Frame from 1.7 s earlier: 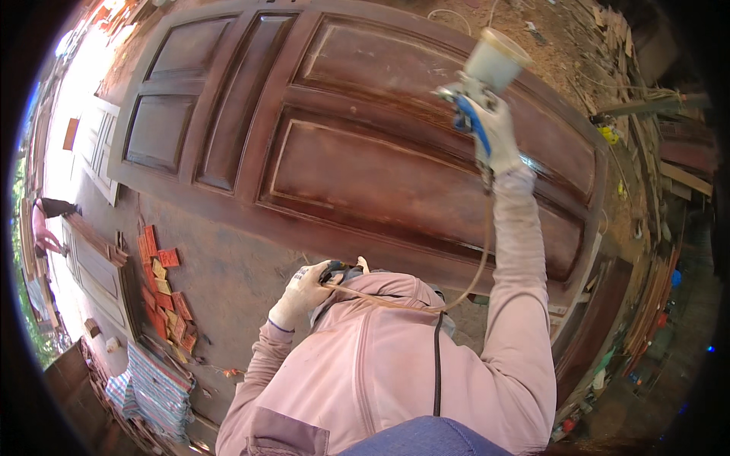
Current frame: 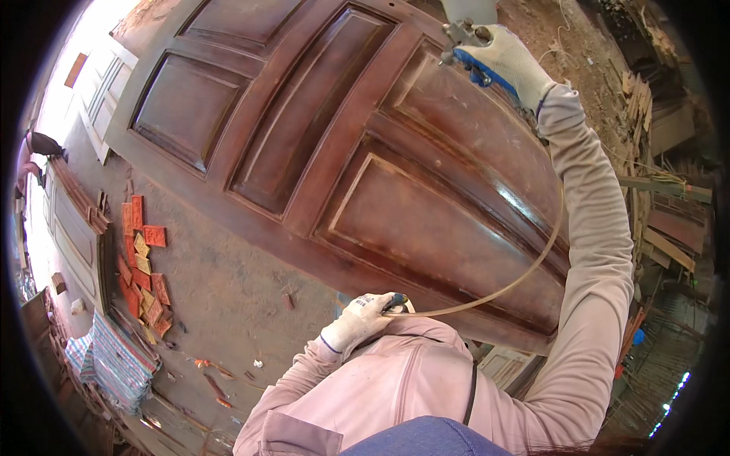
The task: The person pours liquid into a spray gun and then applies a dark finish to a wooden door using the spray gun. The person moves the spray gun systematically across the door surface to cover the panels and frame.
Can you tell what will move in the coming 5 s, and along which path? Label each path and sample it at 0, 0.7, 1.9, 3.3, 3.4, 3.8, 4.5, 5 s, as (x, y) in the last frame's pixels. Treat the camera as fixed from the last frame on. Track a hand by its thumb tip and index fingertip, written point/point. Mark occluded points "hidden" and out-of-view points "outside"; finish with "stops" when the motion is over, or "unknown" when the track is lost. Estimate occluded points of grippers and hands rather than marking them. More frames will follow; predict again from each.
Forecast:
metal spray gun with white cup: (470, 32) (550, 71) (523, 77) (613, 238) (616, 244) (626, 257) (638, 223) (638, 245)
thin translucent air hose: (519, 279) (493, 272) (462, 265) (529, 316) (534, 317) (549, 320) (560, 321) (568, 322)
left hand: (396, 312)/(396, 299) (385, 308)/(385, 298) (381, 312)/(380, 298) (457, 336)/(455, 325) (462, 336)/(461, 325) (480, 336)/(479, 326) (496, 331)/(491, 326) (501, 331)/(498, 325)
right hand: (456, 52)/(461, 51) (535, 65)/(535, 69) (503, 71)/(501, 70) (608, 231)/(606, 230) (611, 237)/(609, 236) (620, 251)/(618, 252) (634, 223)/(629, 221) (632, 240)/(630, 243)

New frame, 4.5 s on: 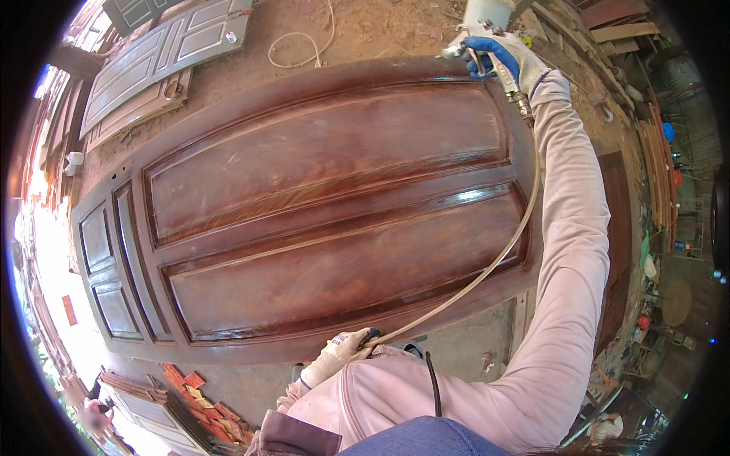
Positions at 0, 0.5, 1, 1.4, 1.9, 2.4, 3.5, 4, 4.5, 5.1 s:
metal spray gun with white cup: (481, 32) (536, 55) (382, 16) (332, 23) (463, 21) (247, 43) (198, 79) (168, 101) (563, 81) (603, 190)
thin translucent air hose: (500, 260) (508, 256) (478, 250) (458, 247) (500, 254) (430, 231) (394, 227) (366, 260) (504, 307) (526, 348)
left hand: (374, 345)/(374, 337) (379, 342)/(380, 332) (357, 353)/(356, 342) (349, 354)/(349, 345) (359, 352)/(361, 338) (340, 355)/(340, 339) (334, 355)/(334, 343) (327, 359)/(326, 346) (363, 361)/(367, 343) (375, 360)/(379, 344)
right hand: (470, 40)/(468, 46) (520, 59)/(522, 66) (361, 31)/(369, 35) (320, 38)/(325, 41) (439, 33)/(449, 40) (235, 58)/(246, 59) (185, 99)/(199, 90) (166, 121)/(176, 114) (537, 84)/(543, 89) (591, 189)/(587, 188)

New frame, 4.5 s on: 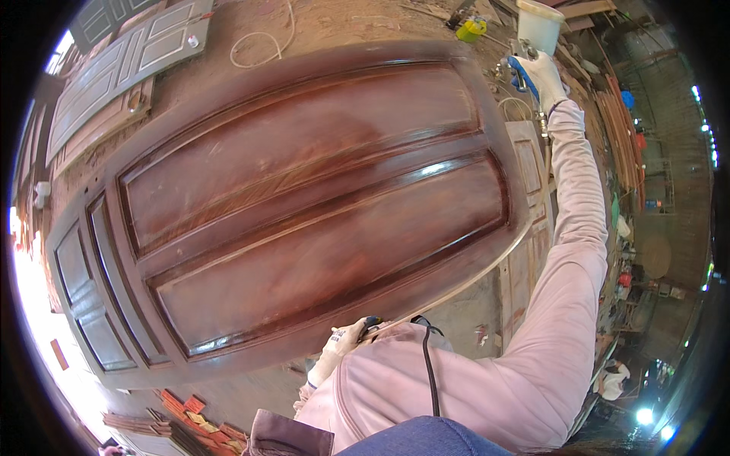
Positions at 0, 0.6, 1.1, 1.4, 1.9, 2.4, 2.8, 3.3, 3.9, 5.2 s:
metal spray gun with white cup: (528, 52) (572, 144) (535, 73) (544, 113) (520, 69) (558, 147) (512, 255) (384, 369) (200, 391) (113, 311)
thin translucent air hose: (502, 258) (526, 299) (484, 239) (522, 283) (511, 252) (445, 328) (400, 364) (363, 410) (356, 408) (255, 387)
left hand: (376, 337)/(375, 320) (387, 335)/(386, 320) (409, 330)/(403, 316) (410, 332)/(405, 315) (418, 327)/(415, 313) (422, 334)/(419, 314) (388, 374)/(379, 351) (334, 422)/(332, 410) (313, 423)/(311, 416) (232, 416)/(231, 410)
right hand: (506, 56)/(510, 60) (561, 144)/(557, 144) (523, 73)/(522, 71) (537, 123)/(539, 113) (512, 82)/(516, 70) (548, 168)/(547, 151) (495, 263)/(488, 237) (385, 383)/(374, 357) (218, 404)/(199, 386) (121, 325)/(114, 310)

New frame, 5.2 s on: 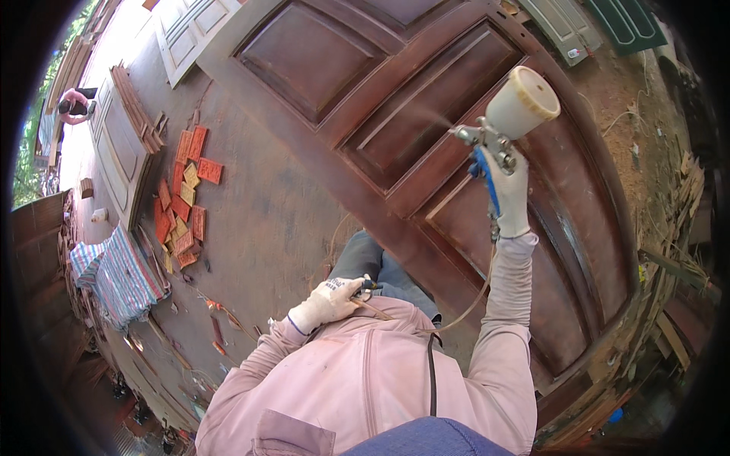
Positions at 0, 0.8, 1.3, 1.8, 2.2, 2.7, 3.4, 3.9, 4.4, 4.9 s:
metal spray gun with white cup: (495, 133) (544, 65) (534, 96) (544, 155) (487, 355) (415, 455) (475, 453) (553, 420) (589, 392) (615, 371)
thin translucent air hose: (459, 319) (492, 263) (491, 286) (451, 313) (343, 336) (382, 374) (436, 422) (490, 429) (525, 422) (548, 408)
left hand: (366, 298)/(363, 287) (395, 289)/(391, 276) (395, 298)/(392, 281) (366, 302)/(368, 284) (330, 312)/(343, 306) (394, 361)/(400, 359) (452, 411)/(453, 404) (492, 416)/(491, 409) (519, 421)/(516, 415) (543, 410)/(543, 403)
right hand: (482, 147)/(483, 125) (536, 75)/(533, 64) (521, 115)/(521, 92) (525, 166)/(534, 138) (460, 358)/(483, 344) (404, 448)/(418, 450) (466, 451)/(475, 448) (543, 424)/(552, 418) (580, 398)/(586, 391) (606, 377)/(611, 370)

